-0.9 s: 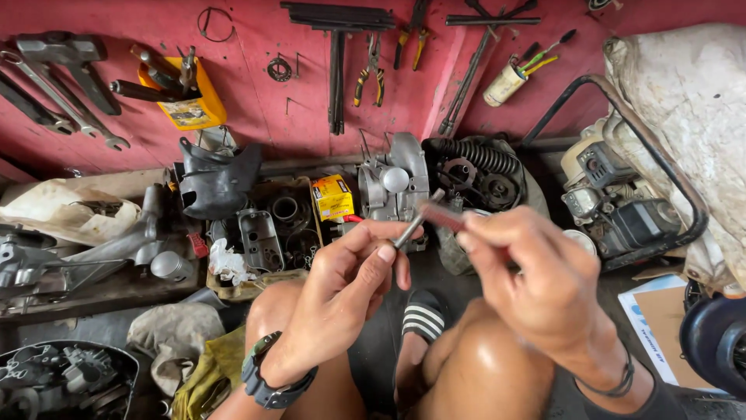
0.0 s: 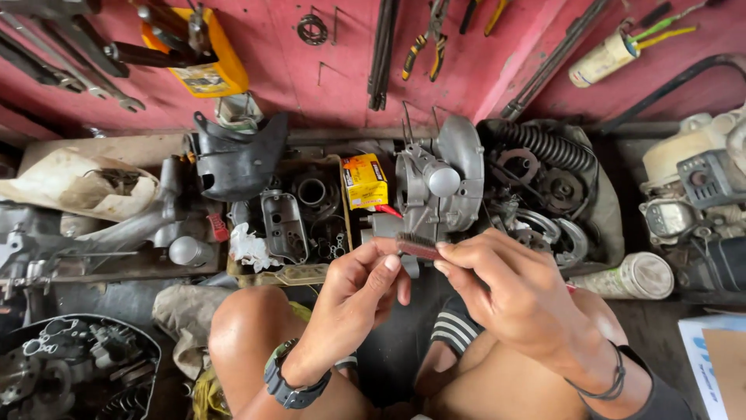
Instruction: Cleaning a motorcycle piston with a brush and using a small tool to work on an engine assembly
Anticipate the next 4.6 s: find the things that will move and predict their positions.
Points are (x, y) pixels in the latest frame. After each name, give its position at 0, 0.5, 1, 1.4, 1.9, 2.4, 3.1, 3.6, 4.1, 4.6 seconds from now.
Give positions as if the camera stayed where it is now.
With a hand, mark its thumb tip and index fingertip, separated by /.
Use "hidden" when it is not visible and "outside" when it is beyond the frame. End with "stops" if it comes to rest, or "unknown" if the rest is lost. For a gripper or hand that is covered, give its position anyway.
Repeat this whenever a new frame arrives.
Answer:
thin metal bolt: (400, 251) (427, 255) (430, 255) (433, 256) (432, 243) (430, 254) (439, 244) (443, 243) stops
small red-handled brush: (432, 253) (457, 258) (461, 257) (465, 253) (470, 254) (462, 261) (483, 241) (487, 238) (477, 248) (479, 238)
left hand: (392, 257)/(418, 249) (421, 255)/(456, 263) (426, 263)/(448, 265) (429, 269)/(441, 265) (414, 258)/(437, 277) (416, 262)/(437, 286) (422, 265)/(442, 280) (433, 270)/(439, 276) (438, 271)/(430, 278) (443, 273)/(429, 280)
right hand: (444, 266)/(449, 257) (469, 269)/(474, 259) (473, 270)/(475, 260) (479, 263)/(483, 255) (485, 265)/(488, 258) (476, 271)/(480, 260) (497, 240)/(494, 237) (500, 235)/(495, 231) (492, 247)/(485, 245) (493, 238)/(484, 233)

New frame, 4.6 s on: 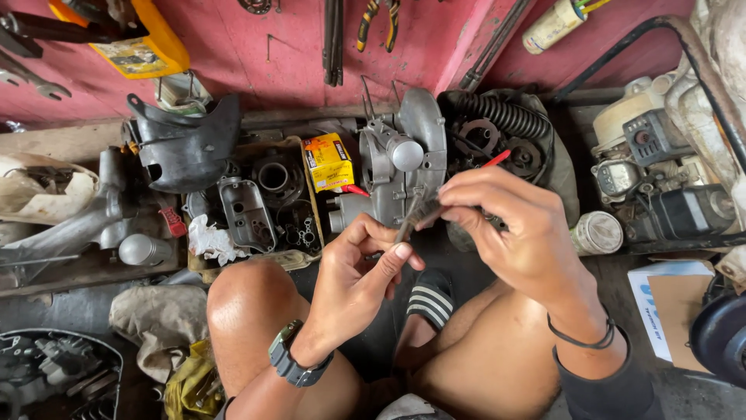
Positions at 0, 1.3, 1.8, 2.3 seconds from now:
small red-handled brush: (439, 207) (456, 204) (444, 207) (464, 189)
right hand: (453, 205)/(444, 201) (472, 199)/(460, 196) (458, 207)/(448, 206) (475, 184)/(465, 181)

